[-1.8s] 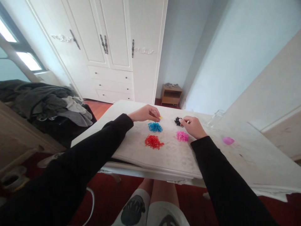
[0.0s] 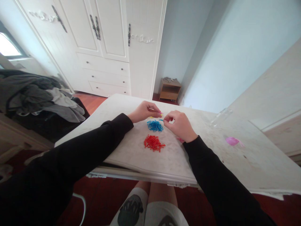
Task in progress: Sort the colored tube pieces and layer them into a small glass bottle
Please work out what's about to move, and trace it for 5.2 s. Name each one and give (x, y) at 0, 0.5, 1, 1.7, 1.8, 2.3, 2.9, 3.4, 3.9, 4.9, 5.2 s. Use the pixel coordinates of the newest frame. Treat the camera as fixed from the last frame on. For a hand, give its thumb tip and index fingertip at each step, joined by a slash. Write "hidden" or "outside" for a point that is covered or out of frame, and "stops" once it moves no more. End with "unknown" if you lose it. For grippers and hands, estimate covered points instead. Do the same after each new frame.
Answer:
left hand: (163, 117)/(160, 114) (163, 117)/(160, 115) (160, 112)/(157, 110) (155, 108)/(153, 107) (157, 108)/(155, 107) (165, 117)/(163, 116) (151, 114)/(150, 112) (150, 113)/(150, 113) (151, 108)/(150, 110) (170, 125)/(165, 116) (170, 123)/(166, 116)
right hand: (165, 121)/(166, 124) (161, 119)/(163, 120) (164, 117)/(164, 116) (167, 117)/(166, 119) (167, 117)/(167, 119) (165, 116)/(164, 118) (179, 116)/(178, 119) (180, 116)/(179, 118) (182, 120)/(182, 122) (169, 124)/(167, 122) (173, 124)/(173, 126)

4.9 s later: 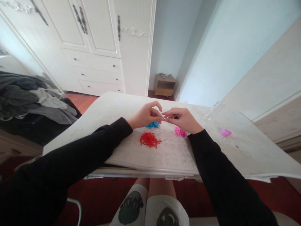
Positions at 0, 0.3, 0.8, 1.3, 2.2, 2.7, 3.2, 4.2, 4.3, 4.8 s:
small clear glass bottle: (214, 110) (214, 110) (214, 110) (214, 112) (155, 100) (157, 104) (158, 105) (158, 112) stops
bunch of pink tube pieces: (180, 132) (180, 132) (180, 132) (180, 132) (180, 132) (180, 132) (180, 129) (177, 114) (177, 114) (170, 114)
left hand: (165, 120)/(159, 112) (165, 119)/(161, 112) (160, 112)/(156, 106) (158, 109)/(155, 106) (154, 106)/(155, 99) (154, 108)/(156, 102) (155, 109)/(157, 103) (158, 117)/(163, 111) stops
right hand: (164, 120)/(162, 118) (168, 119)/(169, 121) (191, 110)/(191, 111) (213, 107)/(218, 102) (174, 110)/(169, 112) (179, 128)/(174, 128) (180, 130)/(176, 130) (176, 116)/(181, 113) (174, 115)/(180, 113) (171, 115)/(171, 115)

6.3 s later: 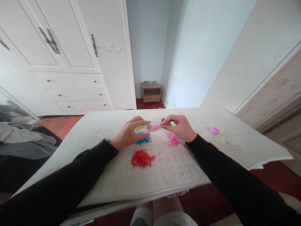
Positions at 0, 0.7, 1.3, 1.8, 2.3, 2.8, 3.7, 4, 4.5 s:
small clear glass bottle: (146, 129) (144, 117) (146, 121) (140, 113) (146, 129) stops
bunch of pink tube pieces: (157, 127) (173, 139) (173, 138) (172, 137) (170, 130) (165, 131) (160, 129) stops
left hand: (149, 133)/(151, 123) (145, 123)/(144, 119) (147, 128)/(144, 120) (142, 120)/(140, 116) (149, 133)/(151, 124) (151, 136)/(154, 127) (151, 135)/(153, 125) stops
right hand: (161, 126)/(162, 126) (166, 121)/(167, 120) (174, 143)/(174, 135) (175, 139)/(175, 138) (170, 133)/(171, 131) (163, 135)/(165, 130) (163, 130)/(163, 130) (162, 129)/(166, 128) (163, 130)/(163, 130)

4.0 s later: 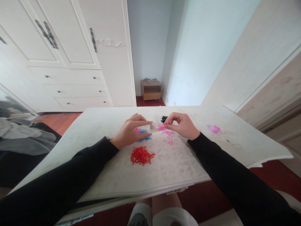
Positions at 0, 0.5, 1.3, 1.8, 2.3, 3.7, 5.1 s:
small clear glass bottle: (147, 129) (147, 128) (148, 123) (149, 121) (139, 112) (147, 120) (148, 127)
bunch of pink tube pieces: (161, 127) (160, 127) (156, 123) (139, 127) (147, 119) (146, 129) (142, 129)
left hand: (152, 133)/(154, 123) (151, 132)/(153, 122) (152, 128)/(151, 120) (151, 125)/(150, 118) (143, 115)/(141, 112) (148, 126)/(146, 121) (152, 132)/(152, 122)
right hand: (162, 126)/(167, 126) (163, 127)/(164, 127) (167, 122)/(161, 122) (166, 121)/(160, 114) (165, 118)/(163, 119) (171, 137)/(168, 137) (161, 126)/(164, 124)

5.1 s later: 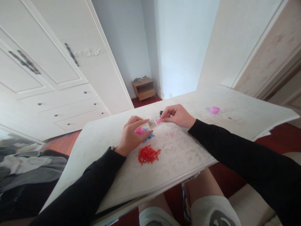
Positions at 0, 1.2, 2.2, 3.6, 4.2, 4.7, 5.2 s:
small clear glass bottle: (147, 126) (146, 123) (147, 123) (145, 120) (146, 121) (148, 125) (149, 128)
left hand: (153, 130)/(150, 121) (150, 126)/(147, 120) (150, 127)/(147, 118) (147, 125)/(145, 121) (147, 126)/(145, 121) (151, 128)/(149, 120) (154, 132)/(153, 121)
right hand: (159, 122)/(162, 119) (162, 119)/(156, 116) (172, 135)/(173, 136) (176, 120)/(175, 122) (179, 123)/(179, 124) (177, 123)/(177, 123) (164, 123)/(168, 120)

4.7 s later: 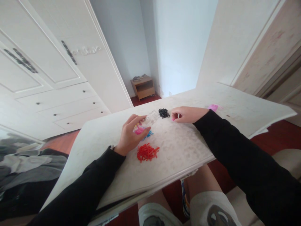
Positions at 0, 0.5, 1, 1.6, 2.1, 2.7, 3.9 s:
small clear glass bottle: (147, 123) (147, 127) (147, 127) (141, 117) (139, 115) (142, 118) (142, 119)
bunch of pink tube pieces: (140, 131) (141, 132) (141, 132) (145, 126) (147, 124) (147, 126) (133, 126)
left hand: (150, 127)/(147, 119) (152, 131)/(152, 119) (152, 131)/(151, 119) (143, 122)/(139, 116) (143, 119)/(137, 114) (145, 121)/(141, 117) (146, 123)/(142, 114)
right hand: (176, 121)/(176, 121) (163, 121)/(166, 118) (163, 122)/(161, 121) (163, 118)/(166, 117) (163, 118)/(165, 118) (169, 110)/(169, 110) (165, 109)/(164, 108)

